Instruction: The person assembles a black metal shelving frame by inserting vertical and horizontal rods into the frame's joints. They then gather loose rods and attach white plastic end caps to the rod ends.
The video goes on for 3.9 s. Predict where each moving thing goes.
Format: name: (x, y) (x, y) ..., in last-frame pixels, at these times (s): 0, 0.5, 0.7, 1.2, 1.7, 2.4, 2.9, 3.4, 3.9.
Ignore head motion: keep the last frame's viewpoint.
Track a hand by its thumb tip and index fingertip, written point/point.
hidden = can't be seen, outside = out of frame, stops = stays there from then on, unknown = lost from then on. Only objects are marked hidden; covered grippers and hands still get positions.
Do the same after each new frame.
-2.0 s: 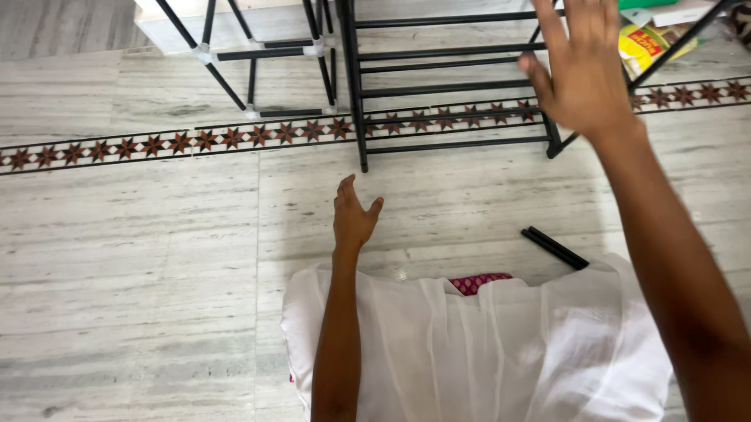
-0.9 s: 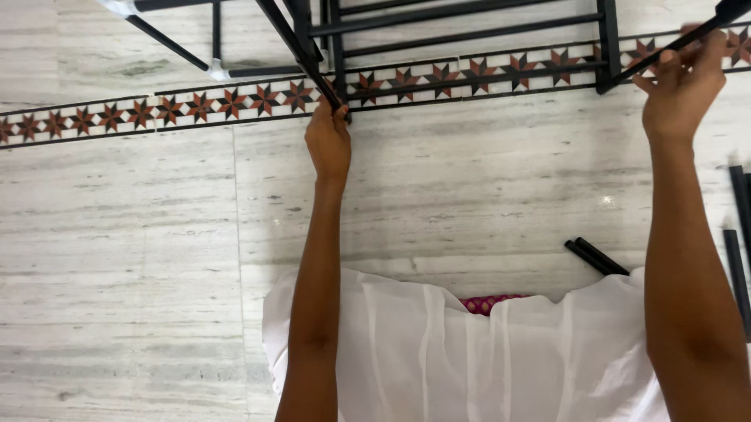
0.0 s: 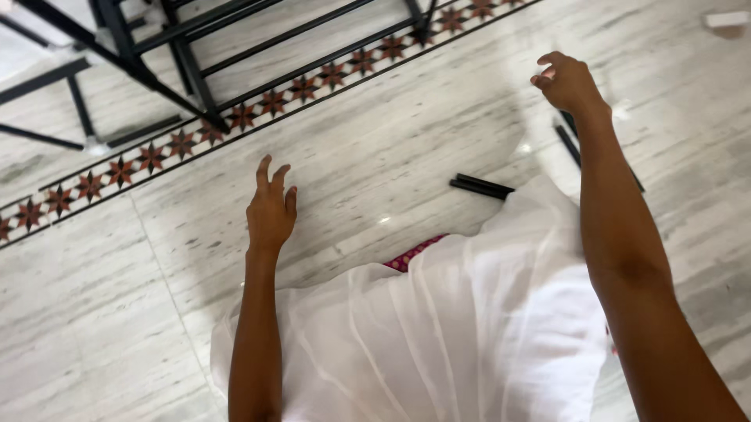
bundle of black rods: (574, 141) (581, 145) (570, 145) (555, 153) (403, 148) (357, 213) (308, 198) (368, 209) (362, 219)
pair of black rods: (483, 188) (483, 188) (502, 196) (433, 194) (328, 204) (367, 220) hidden hidden hidden
left hand: (293, 188)/(286, 170) (428, 248)/(436, 228) (468, 211)/(480, 188) (427, 199)/(429, 188) (344, 201)/(339, 194) (380, 216)/(358, 187) (336, 201)/(321, 202) (367, 227)/(358, 205) (356, 231)/(359, 204)
right hand: (534, 86)/(541, 68) (565, 181)/(597, 149) (565, 176)/(582, 146) (564, 161)/(568, 144) (393, 175)/(398, 160) (364, 208)/(354, 189) (437, 167)/(428, 144) (596, 96)/(631, 107) (468, 113)/(463, 94)

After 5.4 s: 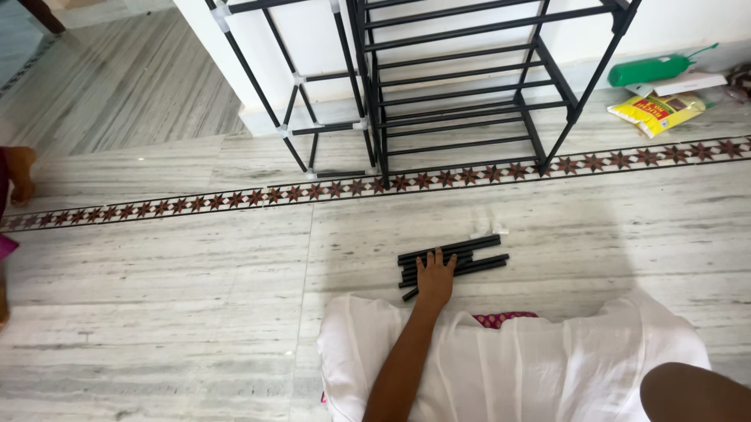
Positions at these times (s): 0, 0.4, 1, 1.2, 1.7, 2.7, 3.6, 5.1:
white plastic connector: (501, 230) (501, 230) (501, 230) (501, 230) hidden hidden (450, 230) (462, 224)
left hand: (446, 269)/(453, 251) (443, 248)/(451, 232) (444, 255)/(450, 237) (444, 257)/(452, 238) (444, 253)/(446, 250) (439, 233)/(439, 227) (448, 234)/(446, 236) (446, 233)/(444, 234)

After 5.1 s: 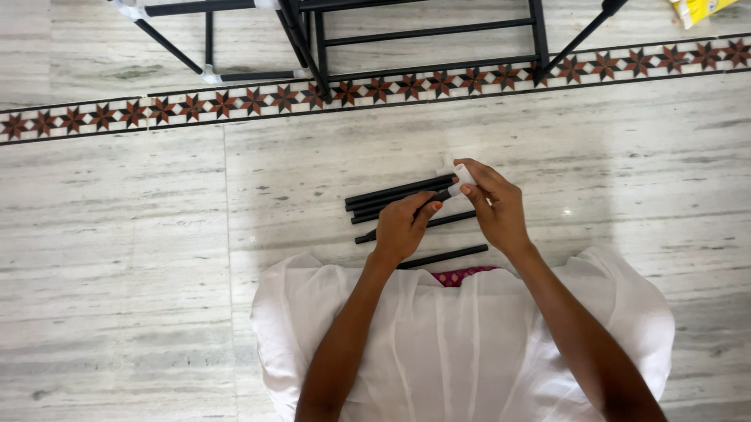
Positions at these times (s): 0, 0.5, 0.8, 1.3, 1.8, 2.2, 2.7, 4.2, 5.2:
short black rod: (420, 205) (434, 206) (437, 215) (431, 230) (441, 216) (447, 225) (432, 225) (392, 220) (381, 203)
white plastic connector: (462, 178) (488, 196) (484, 202) (469, 212) (497, 197) (496, 206) (475, 207) (397, 167) (347, 174)
white plastic connector: (449, 161) (449, 161) (449, 161) (449, 161) (449, 161) (449, 161) (449, 161) (441, 190) (424, 228)
left hand: (442, 198)/(435, 190) (454, 207)/(436, 204) (457, 210)/(437, 221) (446, 213)/(433, 243) (462, 213)/(448, 210) (464, 217)/(446, 227) (457, 224)/(456, 221) (393, 183)/(407, 184) (360, 176)/(371, 178)
right hand: (462, 182)/(459, 165) (489, 170)/(475, 189) (487, 186)/(478, 200) (475, 197)/(472, 212) (499, 173)/(495, 192) (500, 188)/(495, 206) (471, 190)/(472, 181) (443, 197)/(449, 182) (435, 226)/(426, 215)

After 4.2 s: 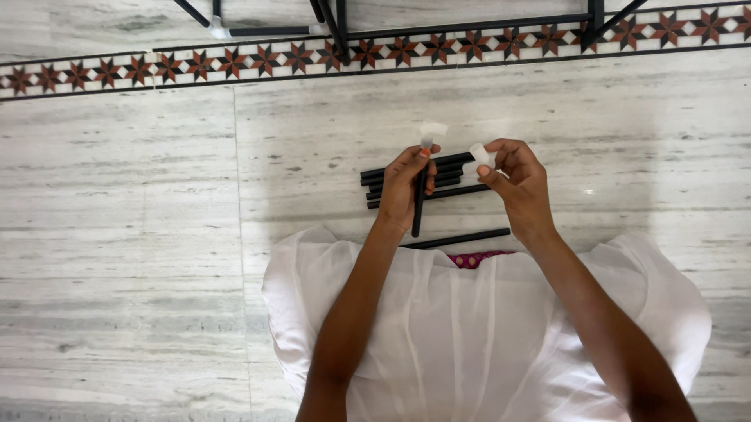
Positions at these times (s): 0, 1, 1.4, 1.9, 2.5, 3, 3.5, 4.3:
short black rod: (420, 191) (410, 173) (421, 159) (416, 159) (417, 164) (417, 166) (386, 184) (404, 210)
white plastic connector: (431, 132) (375, 139) (342, 141) (339, 139) (348, 134) (350, 142) (332, 162) (347, 170)
white plastic connector: (479, 162) (457, 202) (481, 186) (501, 175) (493, 185) (490, 183) (452, 210) (466, 254)
left hand: (424, 150)/(439, 151) (389, 141)/(400, 144) (414, 156)/(412, 146) (411, 153)/(411, 148) (415, 157)/(413, 158) (418, 154)/(411, 162) (307, 141)/(345, 138) (338, 154)/(359, 187)
right hand: (480, 169)/(487, 152) (467, 201)/(458, 188) (488, 181)/(483, 173) (492, 184)/(514, 167) (489, 194)/(493, 181) (479, 192)/(489, 178) (440, 219)/(455, 202) (450, 234)/(462, 247)

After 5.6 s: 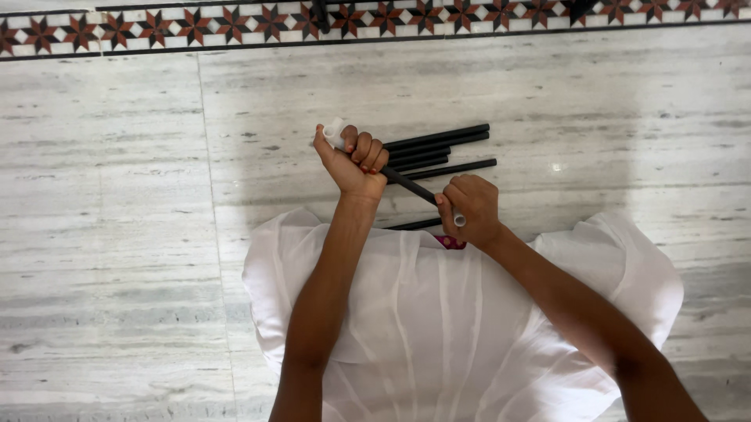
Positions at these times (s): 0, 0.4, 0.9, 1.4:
short black rod: (397, 177) (398, 150) (430, 146) (423, 146)
white plastic connector: (334, 134) (318, 134) (360, 148) (362, 146)
white plastic connector: (458, 217) (473, 160) (499, 145) (481, 145)
left hand: (318, 125)/(348, 152) (305, 121)/(328, 138) (347, 116)/(360, 140) (352, 117)/(362, 132)
right hand: (437, 195)/(452, 204) (444, 166)/(477, 120) (522, 118)/(500, 127) (492, 118)/(487, 119)

